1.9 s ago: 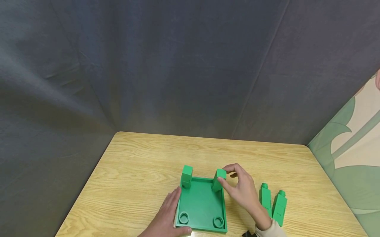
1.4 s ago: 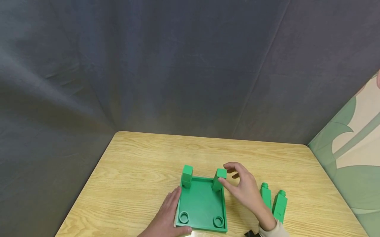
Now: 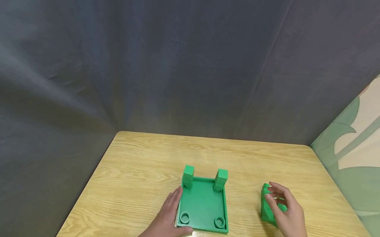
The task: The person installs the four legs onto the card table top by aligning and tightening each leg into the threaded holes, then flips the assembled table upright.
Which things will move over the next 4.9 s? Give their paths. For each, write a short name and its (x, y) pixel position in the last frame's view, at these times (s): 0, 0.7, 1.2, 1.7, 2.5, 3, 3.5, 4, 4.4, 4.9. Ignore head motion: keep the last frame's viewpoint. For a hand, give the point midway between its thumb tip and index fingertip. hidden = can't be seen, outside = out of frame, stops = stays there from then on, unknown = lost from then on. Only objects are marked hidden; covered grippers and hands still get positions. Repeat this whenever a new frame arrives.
green table leg: (266, 203) (268, 202) (267, 202) (261, 196) (261, 197) (261, 193) (262, 193) (268, 198) (267, 199) (245, 199)
right hand: (272, 189) (268, 201) (268, 202) (266, 201) (264, 201) (269, 197) (278, 195) (282, 196) (283, 196) (260, 195)

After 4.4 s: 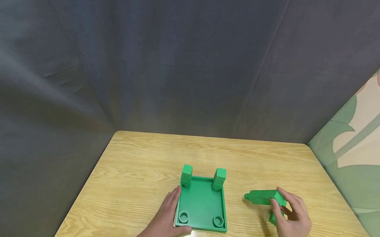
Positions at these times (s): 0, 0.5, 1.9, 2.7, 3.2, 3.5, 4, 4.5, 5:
green table leg: (265, 197) (244, 198) (189, 207) (185, 211) stops
right hand: (281, 195) (258, 194) (193, 202) (186, 207) (188, 208) (189, 207) (188, 212) (189, 206) (189, 207)

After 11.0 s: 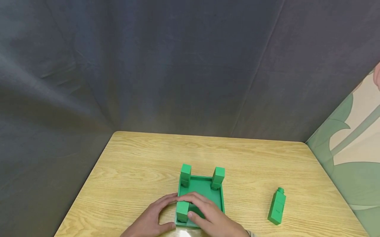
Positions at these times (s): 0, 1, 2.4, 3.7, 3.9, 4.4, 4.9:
right hand: (187, 206) (235, 203) (281, 198) (284, 201) (287, 200) stops

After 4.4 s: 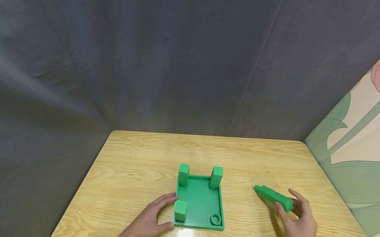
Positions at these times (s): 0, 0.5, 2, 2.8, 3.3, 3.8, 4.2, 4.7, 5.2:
green table leg: (274, 198) (276, 201) (225, 211) (220, 213) stops
right hand: (288, 197) (286, 198) (232, 206) (223, 209) (229, 205) (229, 209) (226, 207) stops

